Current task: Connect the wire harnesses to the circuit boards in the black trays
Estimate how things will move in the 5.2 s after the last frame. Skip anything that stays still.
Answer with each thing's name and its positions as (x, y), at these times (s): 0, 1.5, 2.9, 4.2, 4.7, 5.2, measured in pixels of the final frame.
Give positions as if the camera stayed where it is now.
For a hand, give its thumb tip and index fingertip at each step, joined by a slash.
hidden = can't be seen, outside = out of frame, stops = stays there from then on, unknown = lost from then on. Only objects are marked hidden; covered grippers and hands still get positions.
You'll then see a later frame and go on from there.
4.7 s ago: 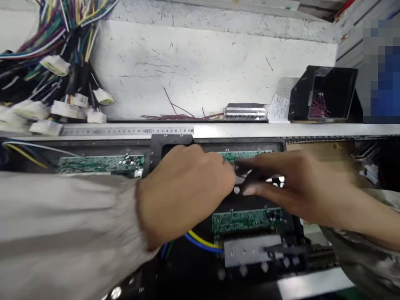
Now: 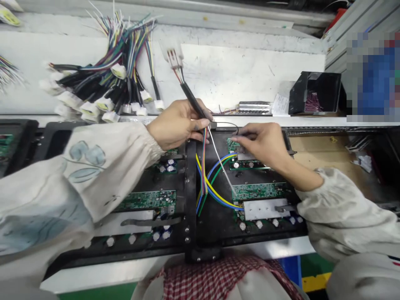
wire harness with white connector: (194, 102) (202, 104) (203, 106) (203, 107) stops
dark tweezers: (245, 135) (263, 128) hidden (240, 141) (239, 142) (242, 139)
left hand: (210, 125)/(208, 118) (217, 117)/(214, 112) (217, 119)/(214, 115) (219, 122)/(215, 118) stops
right hand: (232, 142)/(234, 142) (252, 134)/(254, 134) unknown

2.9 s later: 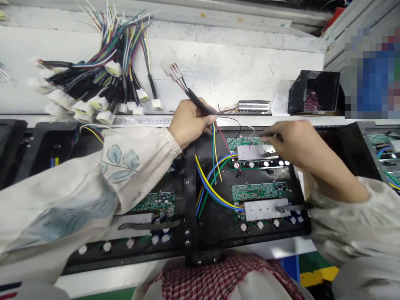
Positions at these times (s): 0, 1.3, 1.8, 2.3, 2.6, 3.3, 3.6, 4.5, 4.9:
wire harness with white connector: (201, 105) (198, 107) (196, 106) (197, 109) (197, 109) (196, 108) (197, 111) (197, 112) (194, 111)
dark tweezers: hidden (239, 140) (238, 141) (241, 138) (241, 138) (233, 158) (241, 137) (241, 138) (235, 152)
left hand: (216, 119)/(212, 115) (218, 121)/(214, 118) (218, 121)/(215, 118) (219, 123)/(217, 118) (221, 122)/(217, 118) (219, 120)/(216, 117) (219, 124)/(217, 121) stops

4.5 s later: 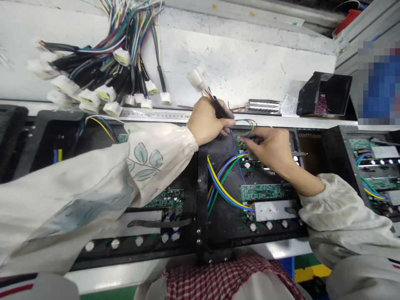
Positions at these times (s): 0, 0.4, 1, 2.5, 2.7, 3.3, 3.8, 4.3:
wire harness with white connector: (219, 109) (217, 107) (220, 113) (222, 151) (227, 151) (207, 153) (209, 150) (211, 148)
wire harness with white connector: hidden hidden hidden hidden (249, 183) (216, 176) (217, 169) (219, 164)
dark tweezers: (253, 138) (248, 152) (252, 137) (374, 199) (282, 237) (279, 220) (262, 198) (271, 218)
right hand: (241, 138)/(241, 139) (236, 154)/(238, 155) (240, 139)/(241, 138) (352, 197)/(351, 191) (277, 250)/(270, 243) (259, 223)/(255, 222) (252, 198)/(250, 196) (252, 219)/(251, 210)

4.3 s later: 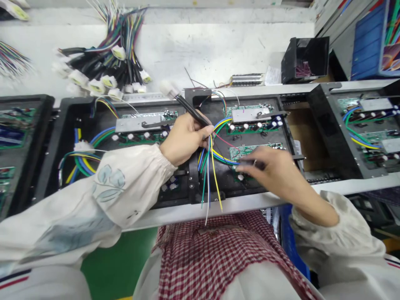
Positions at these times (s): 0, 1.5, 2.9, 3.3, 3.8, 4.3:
wire harness with white connector: (197, 117) (199, 115) (202, 116) (204, 115) (206, 118) (205, 119)
wire harness with white connector: (197, 117) (200, 115) (204, 115) (205, 115) (207, 117) (207, 118)
dark tweezers: (251, 163) (245, 151) (243, 151) stops
left hand: (214, 129)/(210, 126) (216, 127)/(211, 128) (219, 127)/(218, 124) (219, 126)/(218, 122) (218, 128)/(209, 126) (218, 129)/(209, 128)
right hand: (234, 166)/(234, 161) (231, 151)/(232, 150) (231, 149)/(232, 149) stops

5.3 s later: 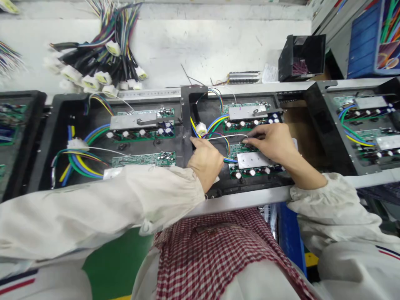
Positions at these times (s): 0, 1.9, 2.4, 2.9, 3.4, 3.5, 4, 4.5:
black tray with two circuit boards: (239, 138) (218, 144) (103, 164) (114, 162) (118, 166) stops
black tray with two circuit boards: (116, 148) (27, 167) outside stops
wire harness with white connector: (216, 137) outside stops
dark tweezers: (256, 137) hidden (189, 153) (187, 101) (171, 101) (164, 102) (148, 103) (152, 101)
left hand: (212, 155)/(205, 149) (116, 82)/(118, 77) (2, 107)/(7, 99) (6, 115)/(9, 94) (6, 116)/outside (4, 116)/outside (7, 118)/outside (14, 122)/(7, 108)

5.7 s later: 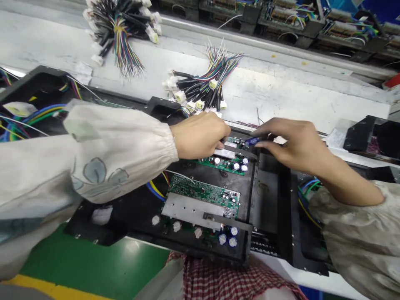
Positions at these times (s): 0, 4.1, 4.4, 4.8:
dark tweezers: (261, 136) (247, 146) (249, 147) (246, 148)
dark metal clamp strip: (241, 152) (251, 179) (254, 181) (254, 183)
left hand: (220, 143)/(217, 144) (234, 204)/(231, 216) (240, 209)/(239, 221) (241, 210)/(238, 222)
right hand: (256, 144)/(248, 141) (247, 158)/(245, 157) (246, 158)/(247, 158) (249, 160)/(248, 161)

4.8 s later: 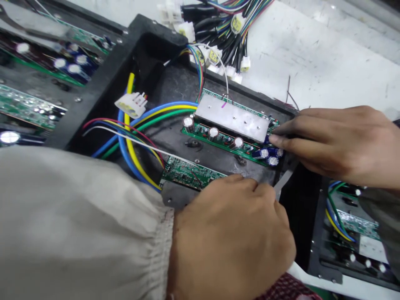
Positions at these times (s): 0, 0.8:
dark tweezers: (288, 129) (293, 122)
dark metal clamp strip: (284, 179) (280, 155)
left hand: (272, 218)/(262, 231) (243, 161)/(239, 168)
right hand: (293, 149)/(281, 149) (298, 135)/(269, 137)

